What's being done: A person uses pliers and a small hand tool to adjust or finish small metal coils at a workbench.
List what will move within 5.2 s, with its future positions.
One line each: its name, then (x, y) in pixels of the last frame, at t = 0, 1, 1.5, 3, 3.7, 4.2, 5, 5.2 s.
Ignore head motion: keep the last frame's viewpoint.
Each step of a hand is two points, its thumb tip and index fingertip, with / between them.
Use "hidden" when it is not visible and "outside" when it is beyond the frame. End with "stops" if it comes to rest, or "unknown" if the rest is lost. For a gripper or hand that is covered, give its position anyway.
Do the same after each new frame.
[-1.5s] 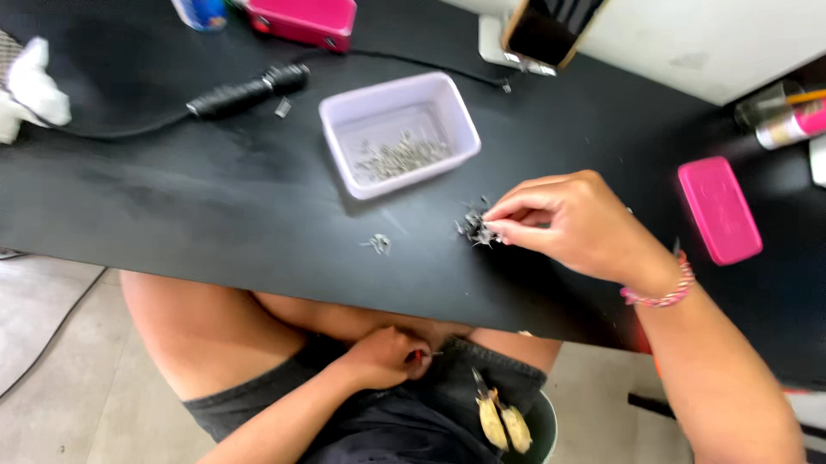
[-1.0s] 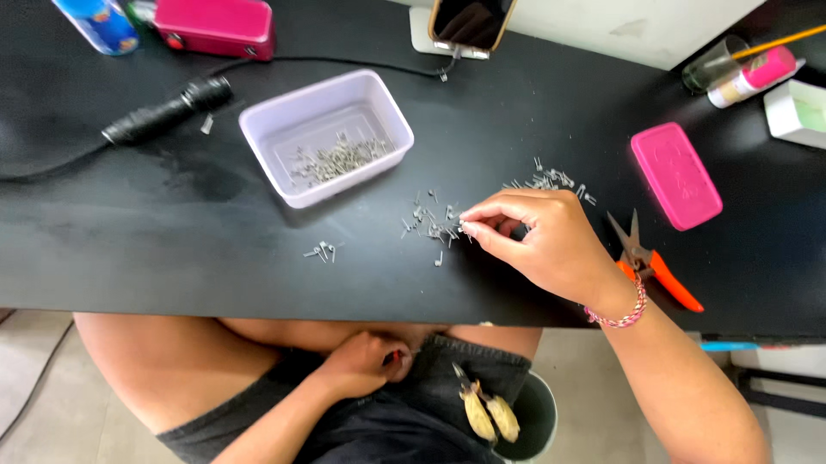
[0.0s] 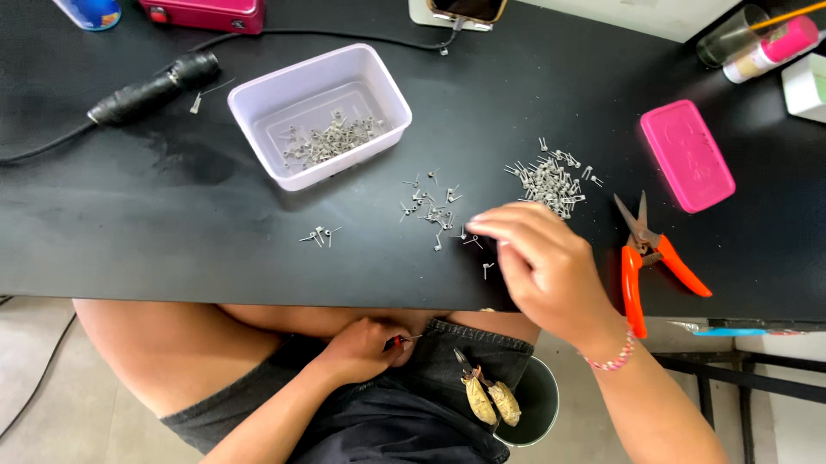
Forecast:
yellow-handled pliers: (485, 392) (485, 392) (485, 392) (501, 379) (495, 376) (485, 381) (488, 381) (493, 372)
red and black screwdriver-like tool: (398, 340) (407, 361) (442, 354) (445, 312) (449, 311) (440, 312) (447, 313) (452, 314)
small metal coil: (472, 240) (468, 264) (463, 351) (452, 312) (451, 317) (437, 314) (450, 322) (454, 322)
left hand: (401, 346)/(404, 349) (427, 366)/(428, 361) (427, 359)/(433, 350) (440, 314)/(443, 319) (437, 316)/(441, 323) (423, 321)/(427, 292) (428, 325)/(446, 319) (432, 323)/(450, 322)
right hand: (509, 237)/(473, 230) (476, 264)/(475, 260) (476, 362)/(486, 351) (509, 382)/(517, 365) (488, 381)/(504, 373) (480, 388)/(496, 380) (496, 382)/(505, 372) (475, 379)/(489, 380)

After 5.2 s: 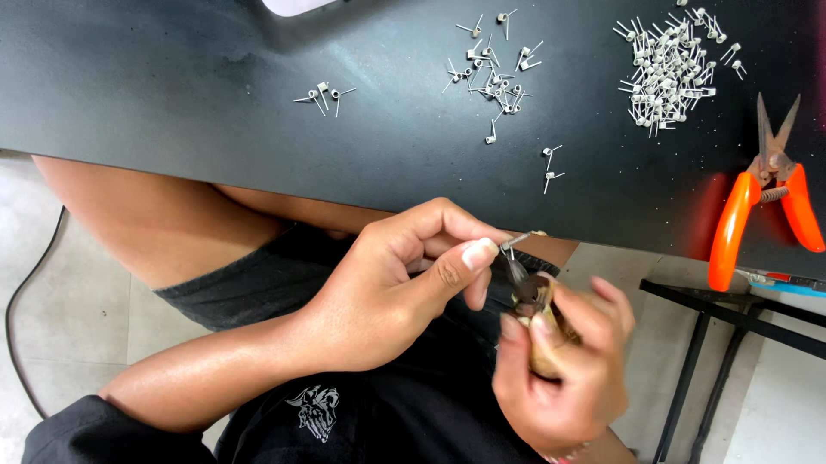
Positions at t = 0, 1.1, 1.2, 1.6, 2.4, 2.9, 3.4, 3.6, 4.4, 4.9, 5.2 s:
yellow-handled pliers: (534, 307) (530, 319) (534, 324) (533, 323) (536, 330) (536, 335) (530, 330) (536, 331) (541, 318) (544, 323) (543, 309)
red and black screwdriver-like tool: (512, 241) (512, 240) (515, 245) (520, 236) (516, 241) (451, 254) (501, 241) (503, 268) (497, 260) (466, 259) (510, 250)
small metal coil: (506, 247) (502, 248) (504, 251) (507, 241) (507, 246) (504, 253) (492, 246) (505, 272) (509, 258) (510, 261) (513, 251)
left hand: (484, 250)/(505, 249) (480, 252)/(503, 239) (499, 257)/(498, 237) (499, 241)/(502, 226) (499, 240)/(503, 226) (497, 256)/(504, 230) (467, 237)/(488, 234) (468, 259)/(502, 274) (485, 249)/(522, 246) (505, 275)/(509, 238) (495, 241)/(500, 281)
right hand: (517, 317)/(535, 321) (517, 337)/(554, 330) (526, 341)/(558, 343) (518, 336)/(548, 344) (527, 347)/(560, 347) (527, 351)/(560, 353) (522, 347)/(554, 349) (531, 346)/(557, 340) (542, 328)/(565, 324) (537, 336)/(563, 330) (542, 324)/(564, 322)

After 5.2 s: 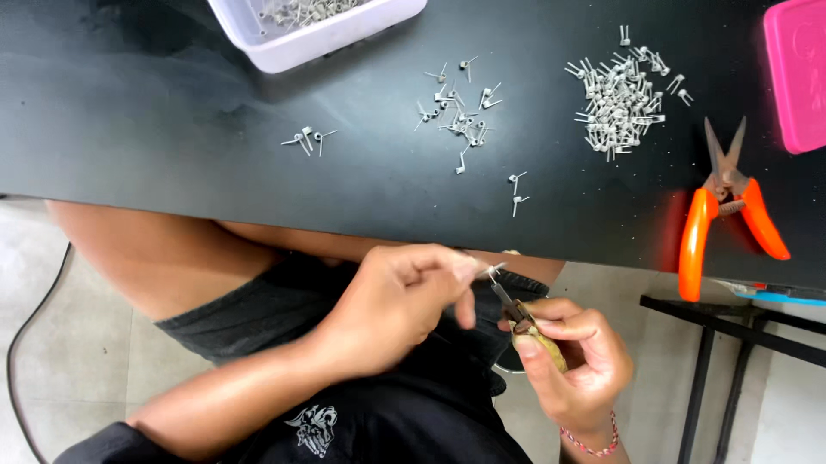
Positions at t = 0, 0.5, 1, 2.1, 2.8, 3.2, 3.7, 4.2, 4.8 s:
yellow-handled pliers: (524, 326) (515, 332) (520, 338) (518, 344) (517, 355) (517, 365) (511, 385) (480, 383) (507, 384)
red and black screwdriver-like tool: (488, 271) (435, 271) (492, 276) (473, 284) (435, 281) (419, 299) (456, 359) (437, 338) (416, 334)
small metal coil: (492, 272) (482, 271) (488, 283) (483, 285) (486, 289) (472, 298) (464, 387) (425, 371) (432, 374)
left hand: (473, 264)/(480, 301) (472, 275)/(477, 255) (475, 289)/(476, 272) (457, 268)/(484, 292) (472, 283)/(470, 279) (460, 310)/(456, 296) (447, 370)/(454, 364) (432, 350)/(431, 351) (429, 352)/(439, 359)
right hand: (524, 340)/(545, 338) (510, 343)/(532, 338) (518, 354)/(543, 348) (512, 357)/(538, 352) (515, 370)/(542, 364) (522, 377)/(542, 374) (514, 405)/(530, 379) (494, 403)/(483, 348) (521, 403)/(519, 380)

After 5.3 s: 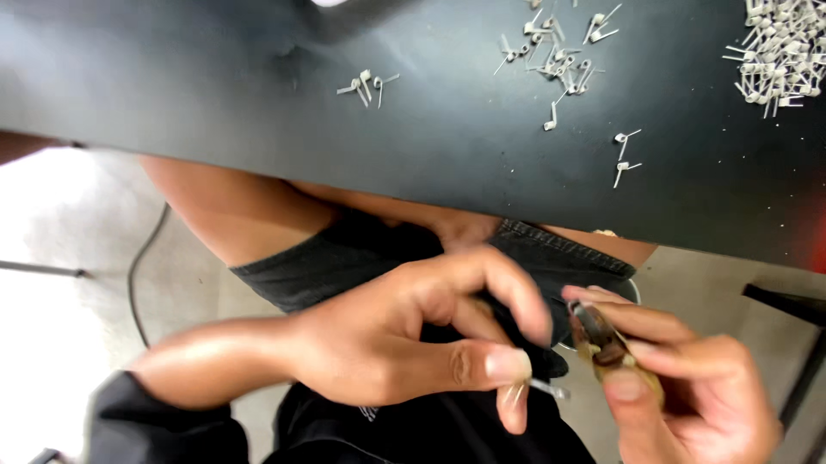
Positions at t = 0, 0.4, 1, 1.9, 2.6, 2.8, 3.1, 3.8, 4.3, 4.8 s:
yellow-handled pliers: (609, 353) (580, 376) (572, 369) (574, 357) (599, 377) (674, 392) outside outside outside outside
red and black screwdriver-like tool: (539, 384) (448, 324) (467, 286) (472, 280) (479, 329) (468, 359) (514, 385) (503, 334) (508, 347) (515, 340)
small metal coil: (519, 388) (495, 376) (555, 307) (568, 283) (574, 344) (567, 394) outside (570, 406) (577, 443) (581, 420)
left hand: (511, 366)/(532, 339) (517, 358)/(504, 370) (534, 303)/(523, 312) (540, 290)/(524, 296) (562, 355)/(554, 350) (520, 420)/(556, 355) outside/(568, 395) (538, 448)/(589, 369) (564, 432)/(583, 430) (563, 415)/(603, 406)
right hand: (623, 362)/(636, 357) (600, 390)/(615, 380) (585, 399)/(617, 386) (584, 392)/(617, 380) (622, 410)/(641, 401) (731, 392)/(718, 355) (557, 462)/outside (576, 420)/outside (614, 441)/(663, 451) (590, 419)/(645, 429)

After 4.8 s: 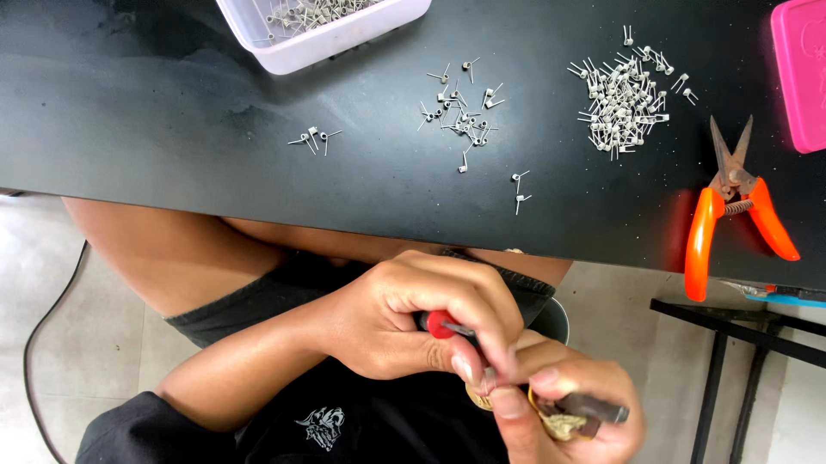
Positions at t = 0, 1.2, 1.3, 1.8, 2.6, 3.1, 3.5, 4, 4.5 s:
yellow-handled pliers: (565, 412) (515, 322) (473, 313) (476, 336) stops
red and black screwdriver-like tool: (439, 324) (435, 292) (445, 241) (386, 267) (424, 323) (423, 324) (426, 330) (435, 334) (443, 339)
small metal coil: (489, 375) hidden hidden (460, 213) (460, 213) (458, 218) hidden hidden hidden
small metal coil: (520, 200) (520, 200) (520, 200) (520, 200) (520, 200) (520, 200) (520, 200) (520, 200) (518, 257)
left hand: (474, 368)/(508, 368) (442, 272)/(484, 289) (420, 225)/(454, 226) (427, 241)/(448, 207) (455, 330)/(463, 329) (455, 333)/(460, 333) (457, 339)/(468, 339) (471, 344)/(482, 345) (482, 341)/(491, 346)
right hand: (506, 390)/(544, 389) (494, 311)/(500, 294) (466, 318)/(470, 298) (486, 274)/(480, 256) (493, 266)/(483, 245) (457, 227)/(457, 202) (576, 201)/(594, 201) (533, 214)/(550, 192) (532, 265)/(554, 282)

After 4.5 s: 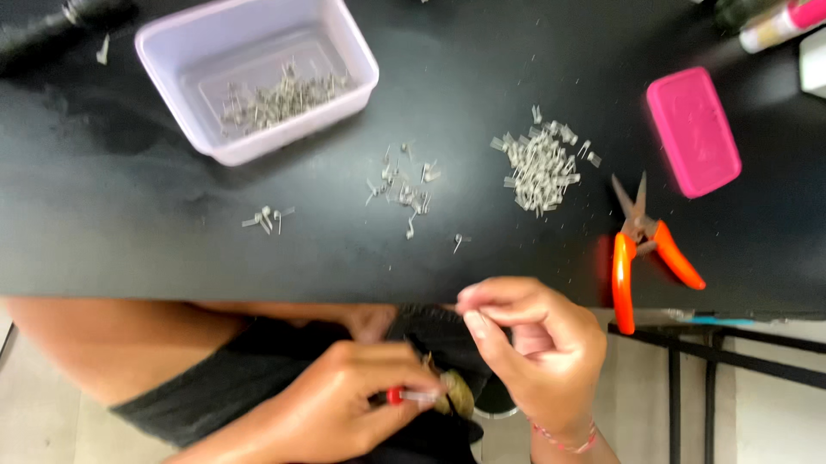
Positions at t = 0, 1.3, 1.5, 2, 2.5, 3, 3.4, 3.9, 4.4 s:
yellow-handled pliers: (450, 388) (450, 388) (430, 386) (446, 396) (487, 388) (478, 381) (474, 393) (474, 392) (467, 383)
red and black screwdriver-like tool: (395, 396) (385, 357) (450, 328) (445, 331) (368, 343) (381, 339) (400, 335) (426, 330) (431, 316)
small metal coil: (458, 308) (457, 351) (447, 333) (442, 336) (437, 324) (437, 323) (434, 329) (430, 336) (431, 325)
left hand: (431, 394)/(441, 397) (444, 354)/(447, 353) (432, 324)/(441, 342) (427, 331)/(436, 343) (420, 331)/(428, 330) (417, 330)/(425, 330) (399, 336)/(427, 309) (404, 339)/(414, 346) (403, 332)/(425, 328)
right hand: (470, 314)/(490, 329) (476, 368)/(489, 312) (433, 396)/(436, 378) (438, 411)/(440, 358) (485, 396)/(497, 378) (474, 397)/(492, 389) (461, 403)/(485, 403) (476, 402)/(492, 389) (462, 398)/(481, 393)

